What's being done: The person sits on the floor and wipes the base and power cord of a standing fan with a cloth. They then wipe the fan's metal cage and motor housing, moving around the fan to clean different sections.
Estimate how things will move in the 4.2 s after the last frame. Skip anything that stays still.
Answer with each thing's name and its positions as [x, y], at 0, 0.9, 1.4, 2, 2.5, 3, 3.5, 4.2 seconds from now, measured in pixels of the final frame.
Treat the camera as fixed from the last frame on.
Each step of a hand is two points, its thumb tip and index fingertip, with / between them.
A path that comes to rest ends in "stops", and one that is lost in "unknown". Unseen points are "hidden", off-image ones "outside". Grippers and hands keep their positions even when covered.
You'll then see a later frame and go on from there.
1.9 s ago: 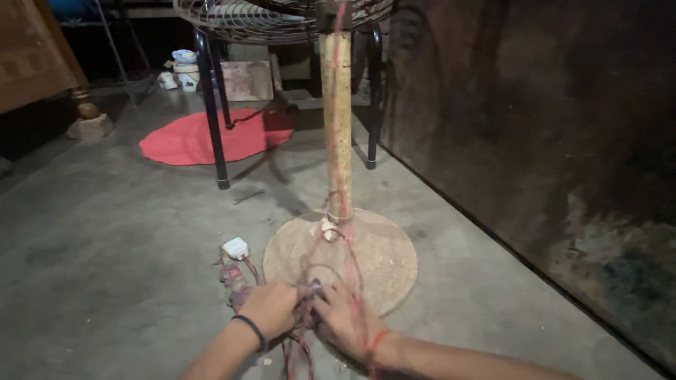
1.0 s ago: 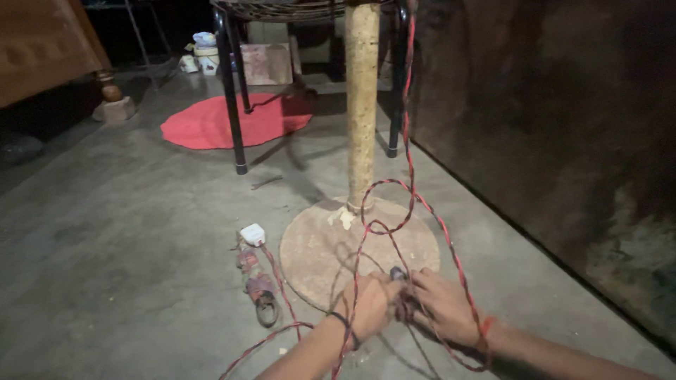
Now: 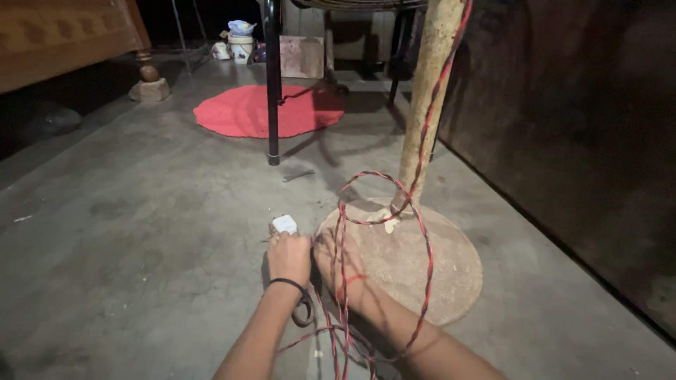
pink and grey cloth rag: [316, 260] [322, 273] [317, 232] [314, 248] [352, 287] [442, 300] [467, 303] [423, 97]
left hand: [302, 245]/[302, 248] [306, 264]/[306, 265] [303, 226]/[304, 229] [300, 242]/[297, 244] [339, 295]/[336, 289] [434, 312]/[427, 314] [460, 307]/[457, 301] [412, 126]/[407, 107]
right hand: [324, 256]/[321, 247] [333, 278]/[329, 266] [323, 227]/[322, 225] [325, 253]/[315, 245] [356, 305]/[354, 290] [449, 326]/[443, 307] [468, 319]/[462, 289] [436, 112]/[437, 93]

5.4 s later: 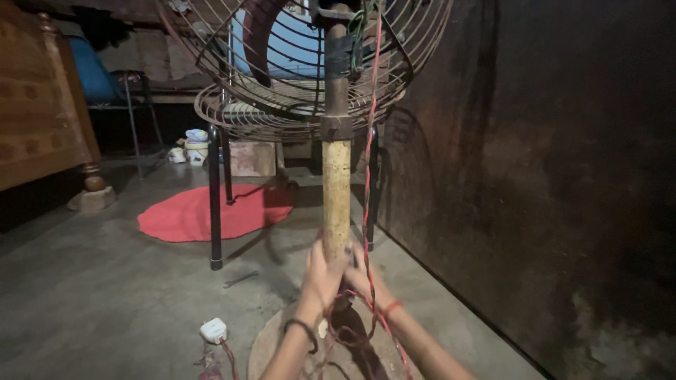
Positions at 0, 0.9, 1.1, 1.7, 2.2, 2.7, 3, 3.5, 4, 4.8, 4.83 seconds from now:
pink and grey cloth rag: [346, 259] [347, 181] [346, 205] [334, 171] [322, 114] [319, 189] [320, 152] [342, 125] [345, 160] [377, 268] [381, 261]
left hand: [346, 255]/[326, 236] [318, 174]/[333, 162] [334, 212]/[335, 192] [314, 184]/[330, 177] [349, 135]/[318, 108] [333, 192]/[319, 185] [316, 164]/[298, 161] [331, 103]/[325, 106] [329, 158]/[329, 171] [360, 264]/[356, 261] [362, 260]/[357, 255]
right hand: [339, 265]/[339, 242] [340, 195]/[350, 141] [333, 219]/[336, 188] [331, 187]/[332, 145] [326, 161]/[331, 125] [339, 227]/[330, 211] [385, 158]/[374, 144] [358, 92]/[347, 86] [353, 141]/[354, 142] [400, 230]/[394, 213] [403, 226]/[396, 207]

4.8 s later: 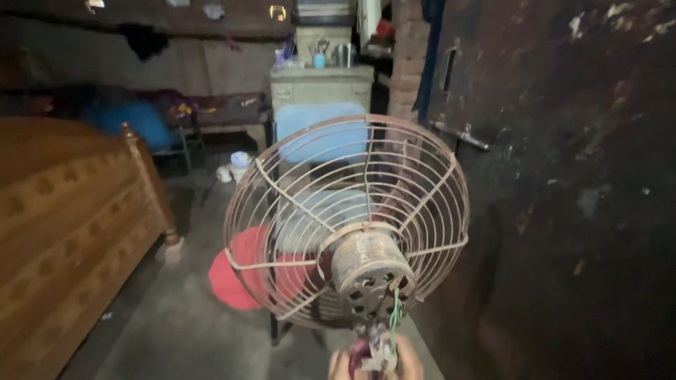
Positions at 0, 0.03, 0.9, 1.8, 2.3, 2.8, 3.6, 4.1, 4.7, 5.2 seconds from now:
pink and grey cloth rag: [368, 356] [369, 355] [497, 255] [371, 195] [357, 199] [347, 216] [341, 306] [355, 195] [364, 200] [373, 196]
rusty pedestal fan: [359, 253] [359, 253] [359, 253] [360, 200] [363, 209] [368, 219] [377, 247] [371, 217] [365, 212] [363, 215]
left hand: [360, 340]/[358, 335] [361, 341]/[358, 335] [376, 294]/[326, 250] [363, 203]/[363, 179] [350, 210]/[345, 190] [335, 249]/[329, 230] [340, 319]/[352, 315] [344, 226]/[334, 201] [381, 221]/[384, 189] [388, 223]/[403, 195]
right hand: [383, 341]/[382, 326] [384, 342]/[382, 326] [508, 229]/[496, 222] [378, 208]/[379, 188] [371, 198]/[370, 177] [353, 229]/[345, 214] [328, 337]/[331, 312] [346, 222]/[345, 200] [399, 209]/[391, 188] [406, 218]/[398, 198]

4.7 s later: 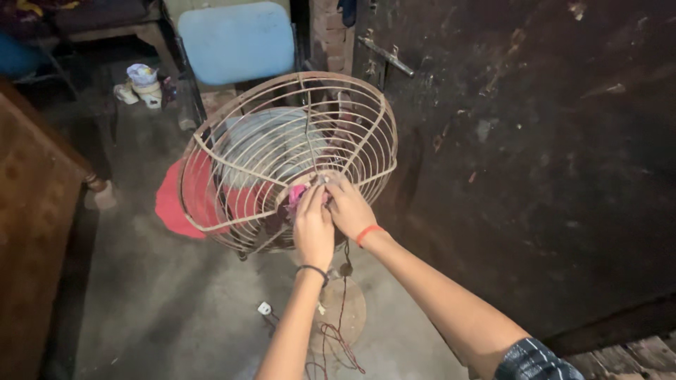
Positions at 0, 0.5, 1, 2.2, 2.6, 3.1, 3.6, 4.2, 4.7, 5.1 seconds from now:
pink and grey cloth rag: [306, 196] [312, 190] [322, 192] [316, 186] [313, 189] [293, 187] [299, 188] [311, 193] [318, 171] [340, 151]
left hand: [321, 210]/[319, 186] [326, 211]/[333, 189] [333, 212]/[343, 198] [310, 197]/[319, 182] [305, 209]/[314, 192] [285, 209]/[287, 191] [295, 210]/[296, 193] [309, 213]/[311, 196] [328, 194]/[329, 181] [343, 176]/[349, 161]
right hand: [332, 198]/[324, 182] [339, 199]/[331, 184] [345, 208]/[342, 195] [325, 196]/[320, 182] [329, 203]/[320, 190] [301, 203]/[294, 186] [315, 206]/[305, 188] [331, 207]/[320, 190] [344, 195]/[337, 171] [360, 172]/[354, 145]

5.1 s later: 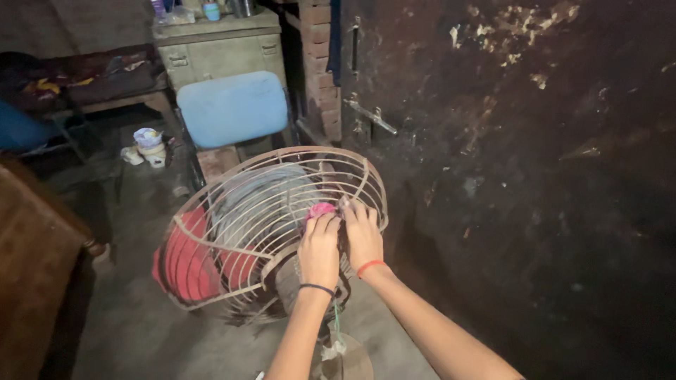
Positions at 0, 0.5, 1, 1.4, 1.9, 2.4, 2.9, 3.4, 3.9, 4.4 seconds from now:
pink and grey cloth rag: [328, 212] [352, 244] [357, 167] [356, 166] [344, 160] [343, 161] [356, 183] [357, 209] [367, 226] [380, 239]
left hand: [331, 237]/[337, 222] [351, 245]/[351, 234] [363, 197]/[367, 177] [335, 183]/[328, 149] [334, 184]/[325, 146] [332, 180]/[327, 147] [346, 205]/[343, 173] [352, 212]/[339, 201] [339, 211]/[336, 210] [373, 231]/[366, 213]
right hand: [349, 231]/[342, 205] [356, 258]/[354, 233] [367, 188]/[365, 169] [364, 172]/[360, 160] [351, 168]/[346, 158] [352, 176]/[340, 160] [360, 194]/[363, 164] [372, 217]/[372, 193] [389, 221]/[379, 213] [391, 248]/[384, 225]

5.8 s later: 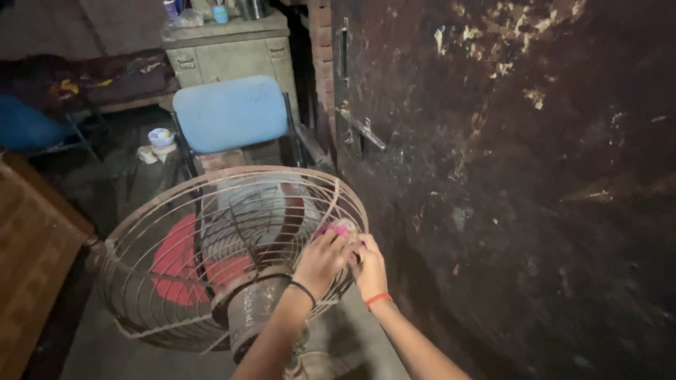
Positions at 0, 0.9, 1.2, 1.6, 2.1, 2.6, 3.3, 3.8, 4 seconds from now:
pink and grey cloth rag: [340, 232] [332, 251] [332, 260] [345, 227] [350, 229] [340, 216] [324, 204] [285, 211] [305, 196]
rusty pedestal fan: [251, 283] [259, 282] [259, 274] [259, 271] [255, 269] [248, 277] [254, 272] [268, 275] [267, 276]
left hand: [340, 257]/[348, 245] [335, 276]/[334, 270] [338, 278]/[339, 269] [339, 241]/[340, 227] [343, 246]/[345, 232] [331, 229]/[335, 218] [319, 234]/[326, 215] [281, 236]/[287, 214] [300, 230]/[309, 204]
right hand: [351, 258]/[348, 251] [342, 279]/[336, 265] [343, 284]/[342, 275] [345, 234]/[342, 215] [352, 240]/[351, 224] [343, 226]/[344, 204] [334, 222]/[332, 199] [295, 221]/[290, 200] [318, 210]/[316, 186]

